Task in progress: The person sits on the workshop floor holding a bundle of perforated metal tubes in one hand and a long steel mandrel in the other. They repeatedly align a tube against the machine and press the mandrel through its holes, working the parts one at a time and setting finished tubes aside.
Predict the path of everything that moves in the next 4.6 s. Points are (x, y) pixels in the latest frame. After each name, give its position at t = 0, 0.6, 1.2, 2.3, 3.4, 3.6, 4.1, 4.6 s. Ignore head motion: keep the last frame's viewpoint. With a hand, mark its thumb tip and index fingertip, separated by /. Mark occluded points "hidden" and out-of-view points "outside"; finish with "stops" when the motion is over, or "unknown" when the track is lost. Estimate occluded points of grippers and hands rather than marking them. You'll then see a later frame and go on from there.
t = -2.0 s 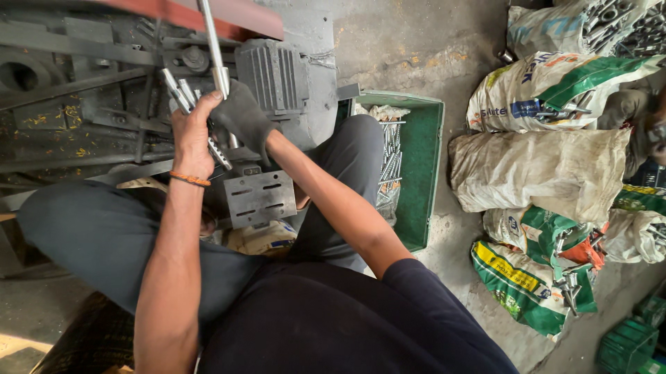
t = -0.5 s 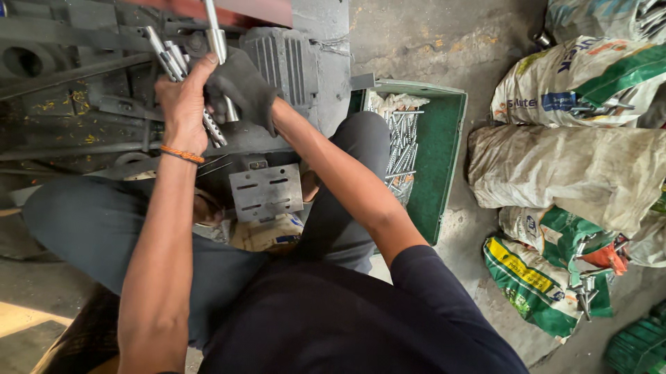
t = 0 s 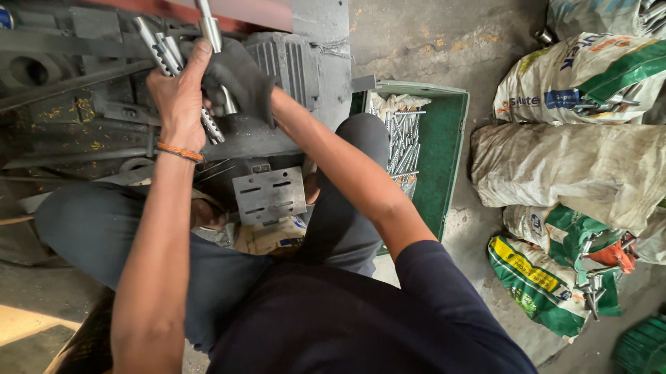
bundle of perforated metal tubes: (175, 71) (171, 61) (172, 65) (169, 72) (191, 146) (193, 139) (178, 118) (105, 89)
long steel mandrel: (212, 35) (211, 26) (215, 22) (212, 27) (221, 93) (224, 91) (248, 111) (323, 175)
left hand: (206, 44)/(197, 70) (201, 36)/(183, 60) (208, 49)/(192, 68) (205, 58)/(186, 71) (221, 124)/(212, 129) (222, 124)/(212, 132) (174, 112)/(174, 96) (130, 65)/(114, 71)
right hand: (195, 62)/(204, 76) (192, 43)/(198, 66) (191, 40)/(195, 55) (186, 55)/(175, 60) (207, 122)/(210, 139) (209, 121)/(212, 136) (239, 144)/(230, 109) (338, 213)/(324, 209)

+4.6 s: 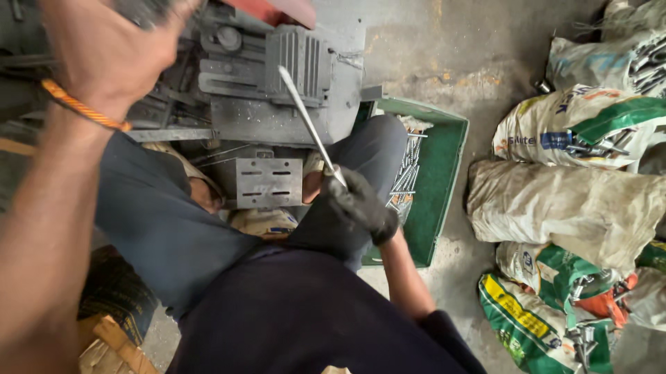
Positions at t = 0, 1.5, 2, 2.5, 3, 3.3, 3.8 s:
bundle of perforated metal tubes: (146, 12) (179, 74) (156, 75) (157, 74) (165, 77) (185, 78) (186, 66)
long steel mandrel: (321, 148) (252, 62) (248, 44) (247, 9) outside (238, 12) (422, 168)
left hand: outside/(157, 0) (199, 55)/(196, 63) (167, 40)/(173, 57) (171, 38)/(176, 56) (171, 41)/(182, 57) (160, 39)/(181, 52) (180, 47)/(184, 39)
right hand: (329, 183)/(317, 183) (232, 78)/(238, 85) (226, 55)/(235, 73) (222, 17)/(230, 34) (216, 4)/(226, 24) (217, 23)/(224, 42) (407, 169)/(403, 193)

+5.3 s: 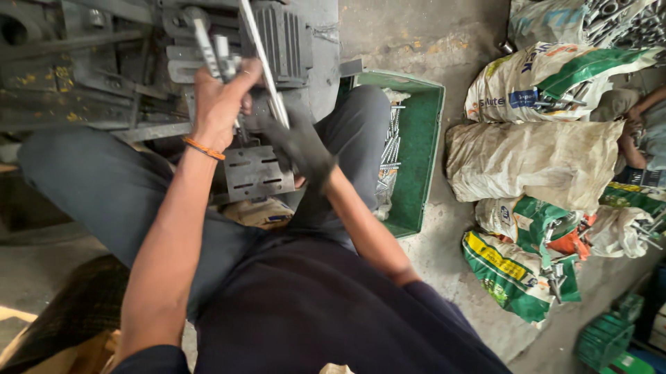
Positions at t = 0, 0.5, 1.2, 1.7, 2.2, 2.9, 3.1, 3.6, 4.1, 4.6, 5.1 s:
bundle of perforated metal tubes: (219, 69) (223, 95) hidden hidden (180, 82) (182, 70) (181, 63) (181, 45) (181, 30) (170, 18) (168, 15)
long steel mandrel: (278, 106) (241, 59) (225, 58) (212, 57) (216, 51) (220, 38) (219, 31) (219, 14) outside outside outside
left hand: (247, 62)/(243, 67) (226, 63)/(242, 68) (224, 94)/(229, 93) (206, 73)/(218, 72) (203, 65)/(209, 66) (208, 51)/(209, 54) (207, 45)/(210, 49) (207, 24)/(208, 33) (213, 6)/(212, 19) outside/(203, 15) outside/(184, 15)
right hand: (265, 121)/(263, 125) (223, 66)/(226, 73) (209, 93)/(215, 98) (201, 82)/(207, 85) (199, 59)/(206, 61) (196, 46)/(203, 59) (193, 39)/(200, 53) (193, 20)/(199, 36) (200, 16)/(205, 29) (199, 20)/(202, 29) (198, 1)/(211, 19)

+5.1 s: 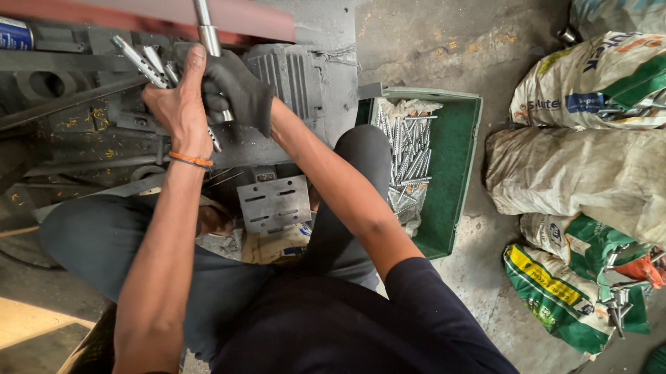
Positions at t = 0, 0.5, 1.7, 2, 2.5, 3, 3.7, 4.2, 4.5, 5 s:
bundle of perforated metal tubes: (162, 77) (162, 80) (178, 135) (191, 157) (185, 162) (121, 144) (172, 139) (158, 113) (211, 116) (223, 142)
long steel mandrel: (209, 41) (212, 40) (218, 88) (230, 112) (259, 156) (313, 203) (287, 209) (287, 193) (280, 185) (249, 107)
left hand: (194, 49)/(181, 70) (200, 59)/(192, 84) (208, 111)/(199, 122) (222, 134)/(211, 144) (212, 150)/(194, 132) (119, 126)/(119, 134) (153, 84)/(153, 109) (174, 69)/(169, 90) (247, 109)/(232, 120) (243, 122)/(249, 130)
right hand: (189, 60)/(205, 76) (194, 58)/(215, 80) (206, 132)/(210, 134) (218, 146)/(223, 157) (244, 185)/(252, 178) (334, 243)/(321, 238) (318, 252)/(305, 244) (306, 234)/(304, 238) (268, 200)/(272, 204) (230, 129)/(237, 129)

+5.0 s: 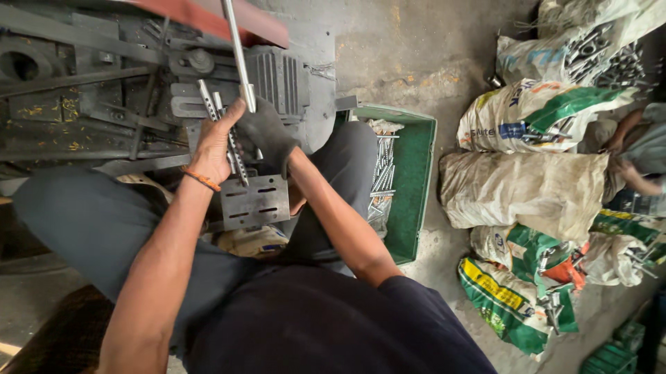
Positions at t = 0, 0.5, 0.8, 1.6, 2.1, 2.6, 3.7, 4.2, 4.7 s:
bundle of perforated metal tubes: (221, 125) (211, 128) (208, 126) (193, 104) (189, 78) (176, 57) (173, 53) (176, 76) (193, 128)
long steel mandrel: (248, 96) (240, 100) (238, 100) (229, 76) (226, 51) (220, 35) (218, 32) (220, 52) (249, 105)
left hand: (243, 107)/(245, 117) (238, 116)/(240, 118) (236, 115)/(237, 117) (222, 87)/(222, 93) (219, 60)/(215, 71) (212, 38)/(202, 60) (207, 37)/(200, 58) (209, 63)/(204, 86) (210, 106)/(213, 127)
right hand: (229, 113)/(233, 116) (224, 121)/(229, 125) (220, 123)/(227, 126) (205, 95)/(212, 98) (206, 81)/(211, 89) (198, 54)/(204, 60) (197, 47)/(193, 52) (201, 71)/(205, 89) (231, 122)/(230, 134)

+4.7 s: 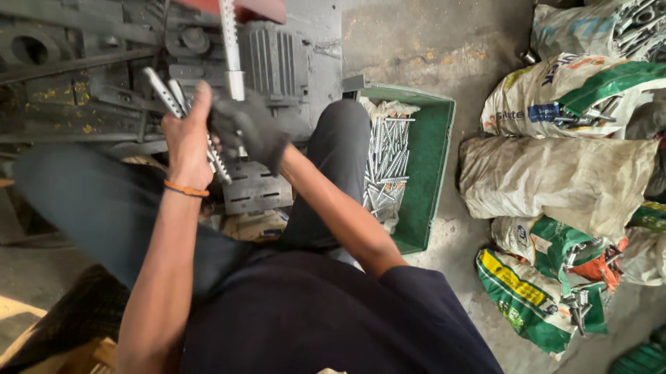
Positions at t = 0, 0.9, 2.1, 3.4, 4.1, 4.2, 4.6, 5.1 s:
bundle of perforated metal tubes: (181, 110) (179, 90) (175, 85) (199, 91) (190, 87) (190, 85) (185, 74) (182, 65)
long steel mandrel: (236, 85) (314, 188) (236, 71) (231, 78) (222, 72) (222, 71) (220, 60) (218, 51)
left hand: (197, 87)/(202, 109) (145, 47)/(164, 49) (209, 73)/(199, 84) (225, 89)/(229, 90) (216, 83)/(217, 82) (215, 81)/(218, 81) (213, 72)/(218, 72) (211, 61)/(214, 62)
right hand: (218, 103)/(217, 117) (321, 222)/(312, 214) (221, 90)/(225, 95) (215, 96)/(222, 101) (204, 84)/(211, 93) (204, 83)/(210, 92) (200, 73)/(207, 83) (199, 65)/(205, 77)

